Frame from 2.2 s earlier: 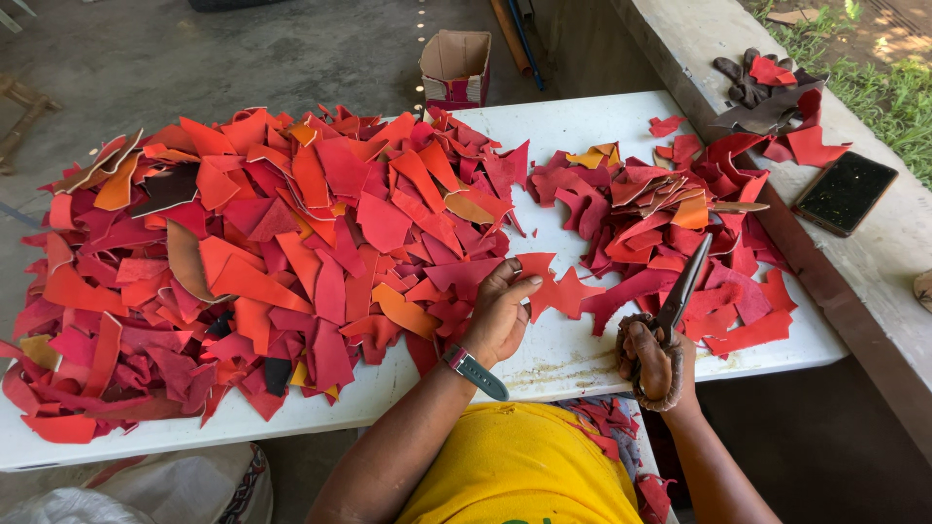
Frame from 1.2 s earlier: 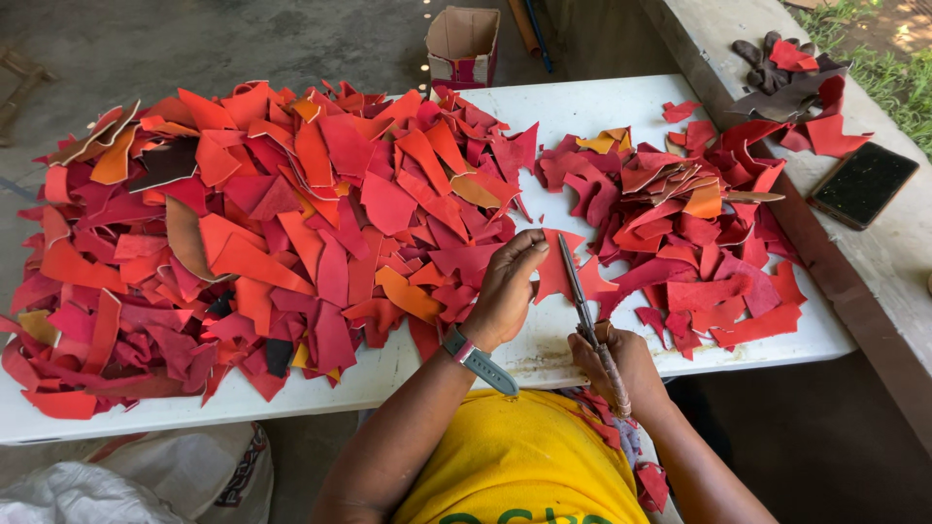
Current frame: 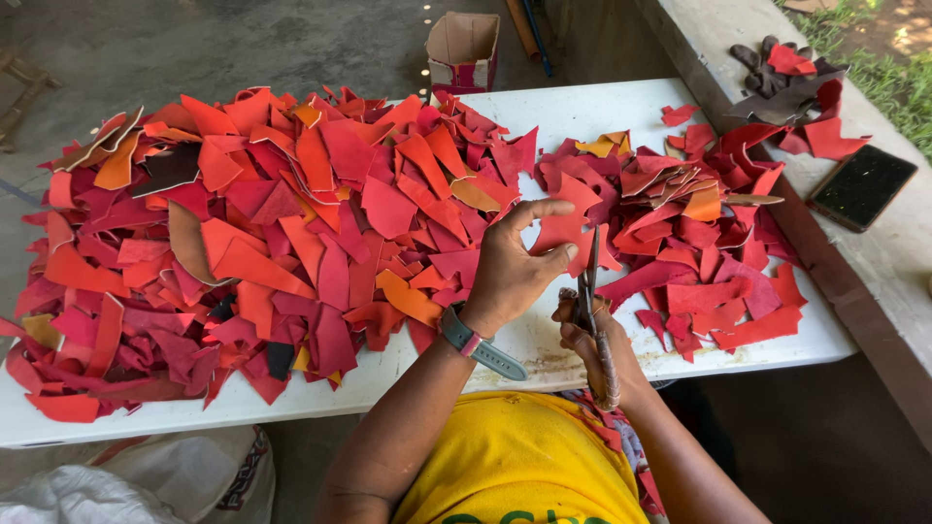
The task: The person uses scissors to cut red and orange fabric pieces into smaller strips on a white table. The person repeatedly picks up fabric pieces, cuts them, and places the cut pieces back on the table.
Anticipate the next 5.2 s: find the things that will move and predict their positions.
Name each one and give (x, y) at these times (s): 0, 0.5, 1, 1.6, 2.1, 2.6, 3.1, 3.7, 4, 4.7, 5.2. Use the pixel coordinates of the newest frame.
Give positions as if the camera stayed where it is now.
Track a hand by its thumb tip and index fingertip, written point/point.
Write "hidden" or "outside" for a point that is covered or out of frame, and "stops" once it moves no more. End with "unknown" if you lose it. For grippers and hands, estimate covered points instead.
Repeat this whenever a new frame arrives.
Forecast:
large metal scissors with wrapped handles: (587, 301) (593, 296) (612, 301) (620, 300) (721, 289) (725, 281) (725, 275) (723, 283) (721, 281) (719, 287) (696, 294)
jagged coral-red fabric piece: (565, 223) (578, 217) (608, 240) (603, 264) (357, 146) (352, 238) stops
broad bright red fabric piece: hidden hidden hidden hidden hidden hidden hidden hidden hidden (641, 250) (528, 258)
small red fabric offcut: hidden hidden hidden (573, 215) (573, 215) (558, 231) (570, 284) (566, 335) stops
left hand: (572, 249)/(569, 211) (581, 251)/(581, 206) (607, 269)/(604, 218) (605, 287)/(593, 245) (383, 172)/(349, 127) (558, 257)/(568, 244) (582, 330)/(581, 312) (507, 260)/(511, 244) (532, 274)/(529, 246) (621, 247)/(618, 242) (516, 243)/(507, 221)
right hand: (564, 327)/(560, 316) (574, 321)/(574, 329) (590, 319)/(590, 336) (592, 316)/(594, 333) (689, 297)/(682, 325) (689, 293)/(678, 321) (690, 282)/(683, 310) (690, 289)/(683, 317) (690, 287)/(681, 314) (685, 297)/(679, 324) (657, 306)/(650, 329)

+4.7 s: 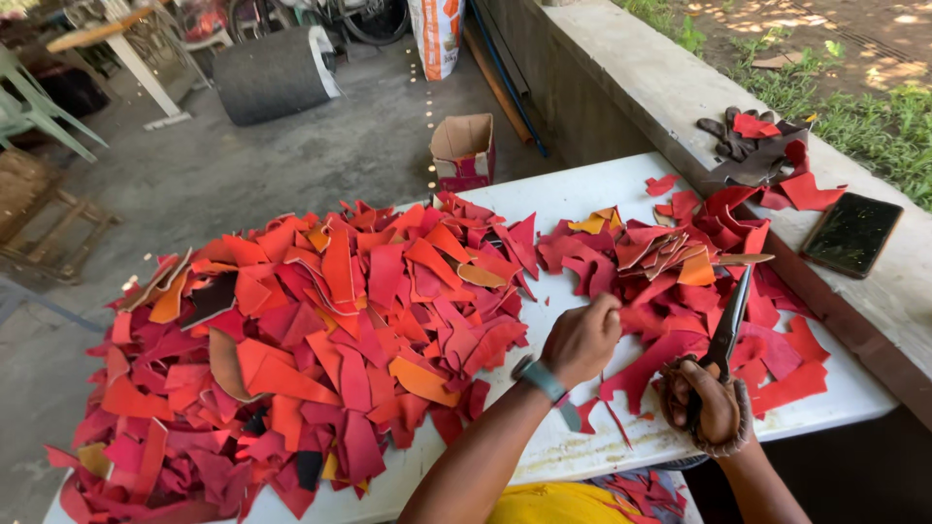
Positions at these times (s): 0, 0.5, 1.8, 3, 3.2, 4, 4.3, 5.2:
large metal scissors with wrapped handles: (719, 349) (697, 358) (627, 342) (645, 354) (648, 350) (643, 353) (618, 351) (577, 359)
broad bright red fabric piece: (635, 319) (529, 333) (544, 344) (531, 328) (519, 331) (525, 339) (530, 289) (535, 249)
left hand: (616, 317)/(613, 312) (516, 321)/(507, 300) (549, 377)/(546, 314) (535, 374)/(538, 336) (529, 372)/(531, 335) (532, 373)/(534, 336) (537, 329)/(538, 289) (551, 295)/(550, 251)
right hand: (688, 361)/(688, 389) (661, 372)/(659, 396) (601, 361)/(583, 377) (608, 372)/(603, 388) (610, 367)/(605, 382) (600, 368)/(600, 390) (586, 376)/(585, 389) (556, 378)/(559, 392)

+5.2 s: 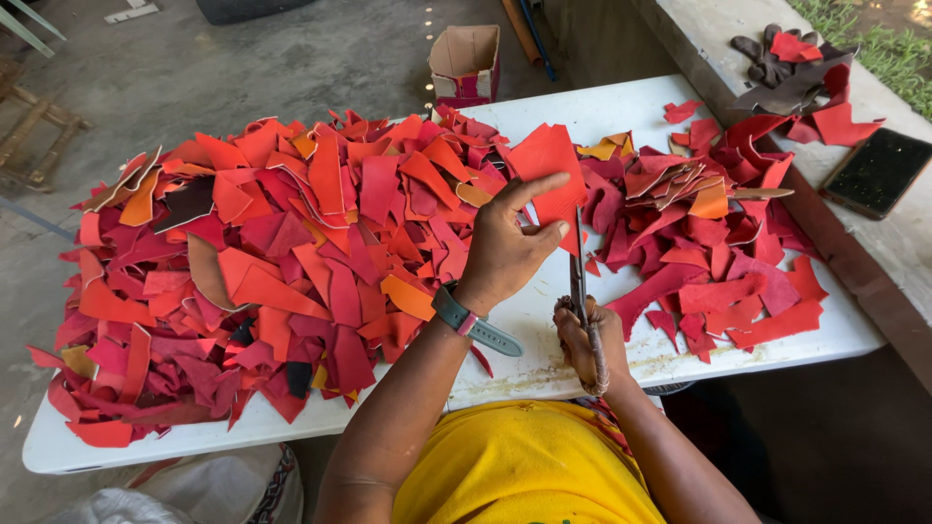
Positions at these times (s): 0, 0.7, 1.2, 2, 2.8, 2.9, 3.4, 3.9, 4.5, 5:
large metal scissors with wrapped handles: (580, 295) (580, 307) (591, 304) (641, 285) (715, 293) (731, 290) (774, 291) stops
broad bright red fabric piece: (546, 175) (554, 215) (570, 244) (581, 276) (346, 139) (364, 149) stops
long crimson fabric strip: (651, 290) (651, 290) (651, 290) (651, 290) (651, 290) (651, 290) (651, 290) (690, 270) (698, 228) (657, 224)
left hand: (561, 226)/(564, 176) (565, 250)/(565, 196) (580, 276)/(582, 216) (585, 306)/(573, 227) (366, 154)/(327, 109) (363, 132)/(314, 86) (592, 306)/(602, 276) (656, 294)/(632, 286) (645, 275)/(648, 252) (636, 268)/(640, 255)
right hand: (557, 314)/(559, 327) (558, 316)/(559, 331) (564, 313)/(563, 328) (611, 294)/(600, 310) (683, 302)/(677, 319) (698, 301)/(692, 322) (745, 299)/(730, 320) (737, 295)/(723, 317) (747, 294)/(732, 315) (739, 294)/(727, 313)

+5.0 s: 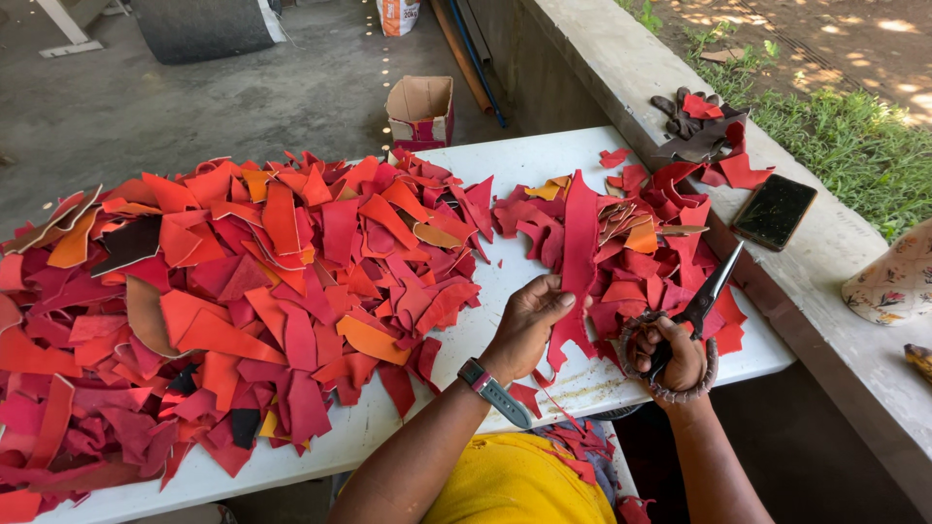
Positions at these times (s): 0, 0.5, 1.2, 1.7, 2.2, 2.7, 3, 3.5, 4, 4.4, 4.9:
large metal scissors with wrapped handles: (695, 313) (656, 317) (674, 317) (740, 307) (751, 302) (584, 306) (585, 305) (559, 323) (525, 340) stops
long crimson fabric strip: (578, 262) (488, 266) (560, 291) (604, 312) (588, 304) (463, 284) (468, 274) (426, 218) (443, 227) (445, 228) (454, 223)
left hand: (575, 299)/(578, 287) (524, 275)/(510, 260) (524, 273)/(534, 278) (514, 335)/(512, 298) (556, 363)/(578, 324) (505, 310)/(517, 264) (505, 306)/(519, 269) (485, 265)/(471, 216) (485, 262)/(478, 200) stops
right hand: (667, 320)/(659, 338) (618, 327)/(616, 349) (615, 332)/(611, 337) (668, 313)/(677, 311) (667, 302)/(661, 305) (533, 346)/(541, 336) (539, 343)/(545, 332) (538, 351)/(536, 355) (509, 368)/(505, 357) (501, 371)/(495, 352) (501, 363)/(501, 369)

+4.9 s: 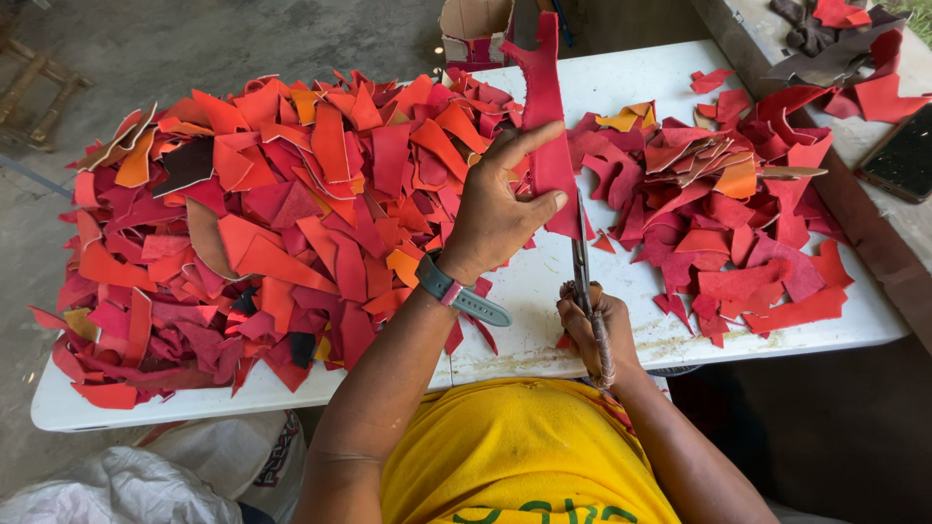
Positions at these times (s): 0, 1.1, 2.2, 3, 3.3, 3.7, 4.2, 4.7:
large metal scissors with wrapped handles: (584, 287) (601, 286) (620, 268) (612, 269) (604, 273) (619, 264) (635, 260) (656, 280)
long crimson fabric strip: (546, 128) (578, 173) (570, 218) (597, 230) (592, 232) (609, 259) (619, 277) (594, 242)
left hand: (560, 197)/(562, 121) (587, 244)/(591, 170) (573, 222)/(574, 174) (600, 232)/(606, 182) (595, 221)/(598, 173) (611, 243)/(617, 196) (622, 267)/(630, 216) (573, 253)/(621, 226)
right hand: (563, 305)/(561, 311) (573, 301)/(570, 312) (593, 290)/(590, 303) (587, 300)/(583, 295) (575, 307)/(579, 304) (593, 290)/(588, 291) (606, 281)/(593, 283) (639, 309)/(632, 300)

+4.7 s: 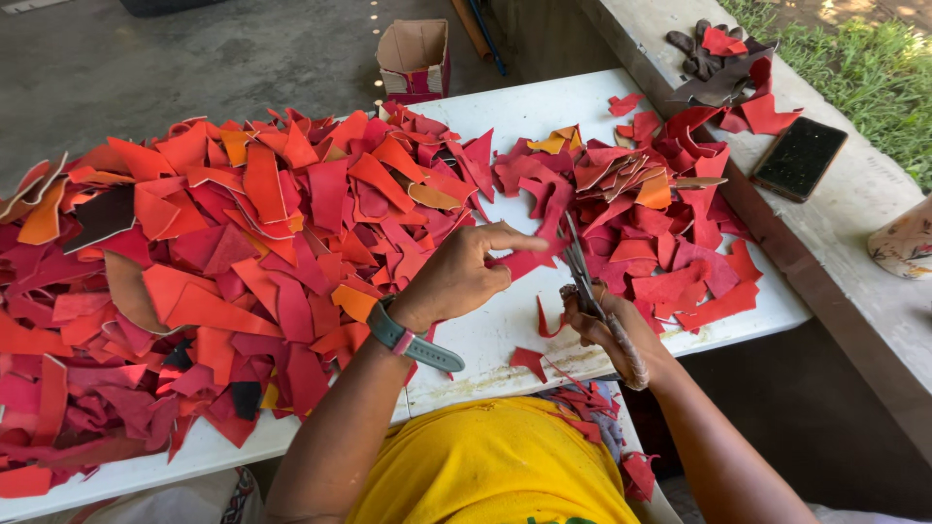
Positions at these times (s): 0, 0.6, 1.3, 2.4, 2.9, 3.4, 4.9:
large metal scissors with wrapped handles: (585, 291) (610, 317) (690, 284) (719, 270) (725, 267) (728, 266) (712, 282)
long crimson fabric strip: (521, 262) (547, 291) (288, 173) (275, 227) stops
left hand: (503, 274)/(542, 246) (537, 298)/(574, 287) (282, 171)/(294, 137) (556, 308)/(555, 264) (624, 382)/(641, 350) (618, 331)/(628, 263) (530, 265)/(537, 254)
right hand: (573, 320)/(567, 313) (603, 349)/(601, 346) (659, 306)/(658, 326) (686, 280)/(682, 302) (696, 277)/(688, 296) (697, 280)/(691, 299) (674, 293)/(668, 314)

